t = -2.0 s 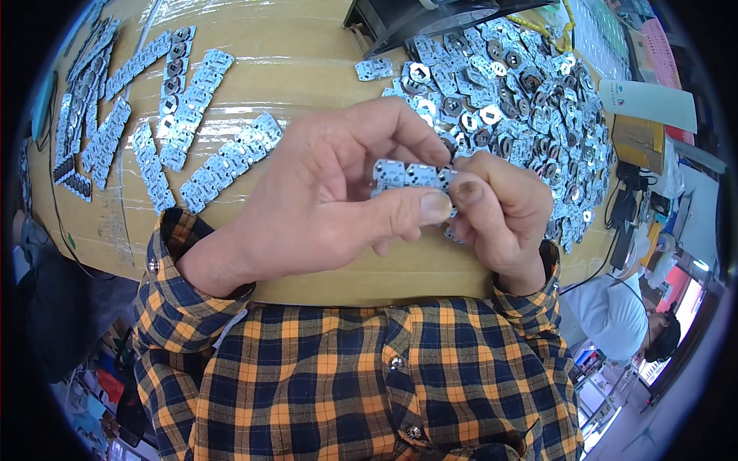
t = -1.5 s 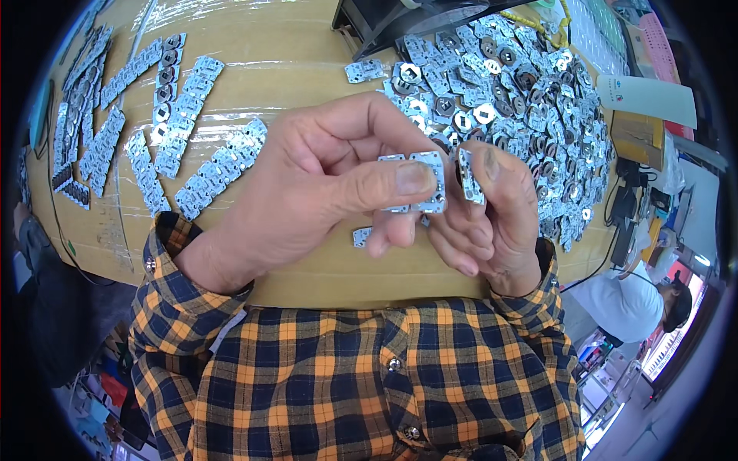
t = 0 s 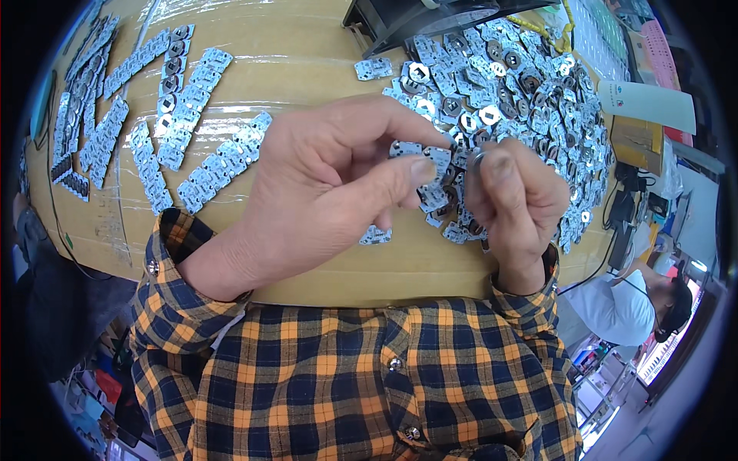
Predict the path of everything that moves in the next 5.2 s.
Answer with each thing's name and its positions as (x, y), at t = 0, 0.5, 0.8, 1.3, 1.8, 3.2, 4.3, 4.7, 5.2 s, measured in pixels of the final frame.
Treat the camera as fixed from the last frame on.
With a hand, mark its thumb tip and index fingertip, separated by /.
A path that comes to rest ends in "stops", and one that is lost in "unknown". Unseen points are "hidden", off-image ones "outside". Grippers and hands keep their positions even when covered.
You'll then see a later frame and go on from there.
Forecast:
short pale blue circuit board strip: (420, 165) (430, 169) (437, 178) (435, 182) (439, 177) (426, 167) (439, 185) (443, 177) (456, 201)
small round metal tool: (474, 161) hidden hidden hidden hidden hidden hidden (467, 175) (480, 170)
left hand: (417, 173)/(437, 152) (428, 177)/(442, 153) (433, 182)/(445, 154) (416, 180)/(431, 157) (427, 193)/(443, 162) (412, 182)/(435, 163) (433, 192)/(439, 169) (431, 175)/(436, 151) (439, 195)/(445, 180)
right hand: (493, 155)/(476, 190) (458, 179)/(444, 201) (465, 180)/(454, 200) (443, 192)/(448, 195) (487, 151)/(466, 192) (472, 160)/(461, 189) (486, 151)/(471, 168) (477, 167)/(460, 190) (479, 174)/(457, 221)

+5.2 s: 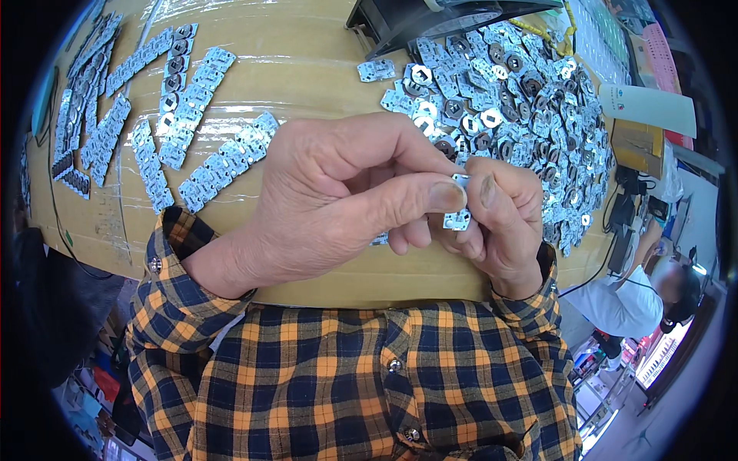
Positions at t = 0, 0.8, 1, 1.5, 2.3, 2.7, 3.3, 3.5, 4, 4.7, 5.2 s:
pale blue circuit board strip: (231, 160) (231, 160) (231, 160) (391, 194) (394, 208) (399, 180) (428, 182) (428, 175) (431, 193) (396, 186) (396, 183)
small round metal tool: (481, 172) (500, 165) (375, 292) (451, 187) hidden hidden hidden hidden hidden hidden (463, 178)
left hand: (441, 196)/(447, 182) (374, 148)/(359, 107) (250, 140)/(236, 103) (357, 207)/(389, 157) (403, 230)/(404, 203) (404, 188)/(415, 160) (396, 179)/(422, 154) (393, 176)/(416, 151) (398, 190)/(424, 169) (397, 186)/(414, 165) (402, 178)/(408, 169)
right hand: (480, 176)/(458, 223) (504, 163)/(482, 196) (386, 296)/(392, 297) (467, 178)/(448, 210) (465, 186)/(455, 232) (484, 156)/(463, 194) (474, 164)/(457, 200) (470, 162)/(457, 201) (477, 158)/(459, 200) (468, 166)/(458, 178) (458, 177)/(461, 198)

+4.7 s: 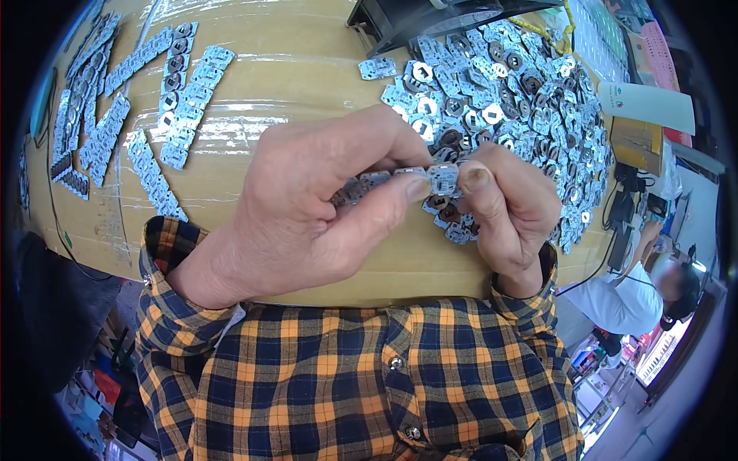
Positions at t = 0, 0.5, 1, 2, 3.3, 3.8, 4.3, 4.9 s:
pale blue circuit board strip: (398, 183) (396, 180) (411, 213) hidden (394, 189) (397, 186) (404, 167) (434, 166)
left hand: (400, 183)/(417, 161) (405, 174)/(411, 166) (434, 205)/(428, 180) (395, 178)/(419, 154) (415, 200)/(443, 180) (423, 191)/(430, 177) (433, 184)/(433, 163) (403, 168)/(433, 141)
right hand: (470, 163)/(459, 175) (461, 174)/(463, 195) (466, 186)/(457, 230) (467, 169)/(449, 200) (449, 188)/(443, 206) (434, 187)/(447, 206) (483, 148)/(468, 193) (481, 181)/(454, 196)

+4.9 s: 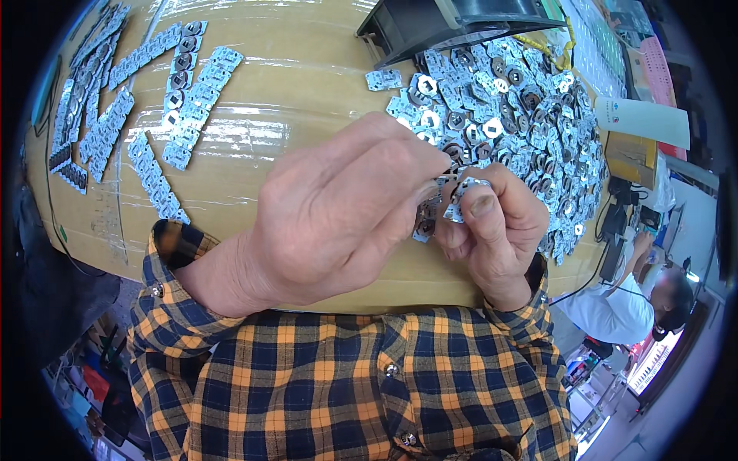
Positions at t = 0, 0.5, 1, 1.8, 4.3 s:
pale blue circuit board strip: (439, 180) (450, 193) (435, 185) (415, 175) (426, 189)
left hand: (406, 179)/(438, 155) (403, 195)/(446, 170) (408, 203)/(447, 188) (416, 178)/(423, 155) (427, 190)/(426, 172)
right hand: (481, 194)/(453, 207) (483, 179)/(469, 211) (473, 171)/(461, 209) (493, 160)/(503, 161) (452, 201)/(448, 205)

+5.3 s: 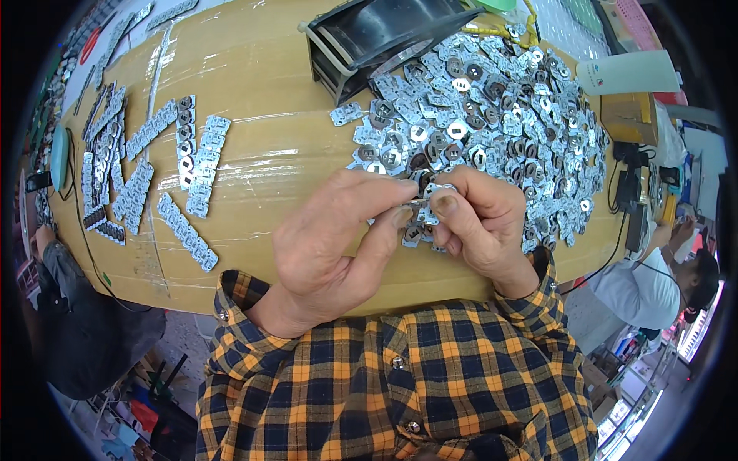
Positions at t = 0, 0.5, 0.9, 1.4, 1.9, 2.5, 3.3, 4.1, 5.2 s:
pale blue circuit board strip: (404, 206) (404, 200) (410, 225) (401, 194) (415, 213) (408, 204) (410, 198) (414, 198) (428, 205)
left hand: (395, 214)/(403, 187) (398, 208)/(403, 185) (404, 232)/(422, 209) (402, 200)/(411, 176) (411, 219)/(419, 192) (398, 214)/(408, 183) (404, 210)/(406, 181) (406, 202)/(412, 175) (421, 232)/(409, 211)
right hand: (441, 194)/(434, 215) (451, 181)/(442, 215) (461, 171)/(456, 209) (479, 167)/(458, 193) (439, 194)/(435, 229) (444, 189)/(436, 223) (470, 162)/(469, 202) (461, 169)/(451, 190) (446, 179)/(449, 225)

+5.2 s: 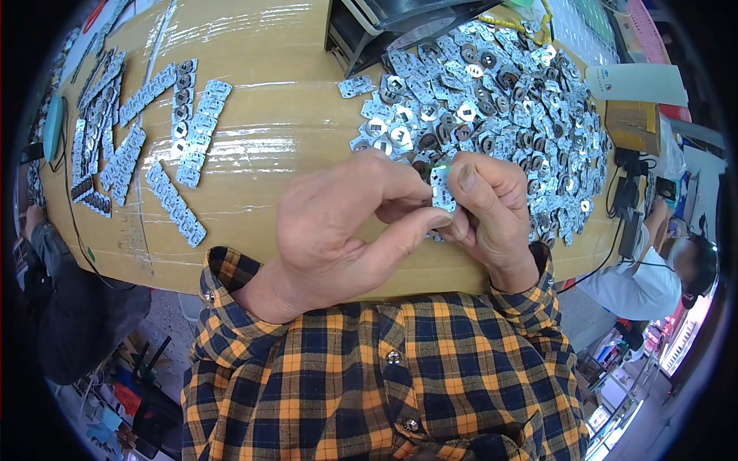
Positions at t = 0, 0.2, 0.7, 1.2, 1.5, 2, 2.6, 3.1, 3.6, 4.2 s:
pale blue circuit board strip: (174, 204) (174, 204) (174, 204) (173, 210) (330, 196) (357, 210) (363, 230) (393, 202) (378, 197) (417, 184)
small round metal tool: hidden hidden hidden hidden (452, 213) (451, 208) (449, 196) (447, 186) hidden hidden
left hand: (433, 215)/(425, 191) (437, 216)/(430, 193) (150, 190)/(135, 195) (162, 201)/(162, 170) (324, 203)/(317, 175) (348, 219)/(334, 200) (366, 247)/(354, 201) (412, 214)/(410, 204) (396, 208)/(401, 187) (395, 192)/(408, 170)
right hand: (463, 162)/(460, 212) (471, 168)/(456, 193) (497, 160)/(487, 197) (478, 168)/(474, 205) (450, 211)/(446, 225) (446, 214)/(437, 226) (440, 225)/(442, 236) (432, 199)/(436, 203) (455, 164)/(451, 210) (449, 170)/(440, 198)

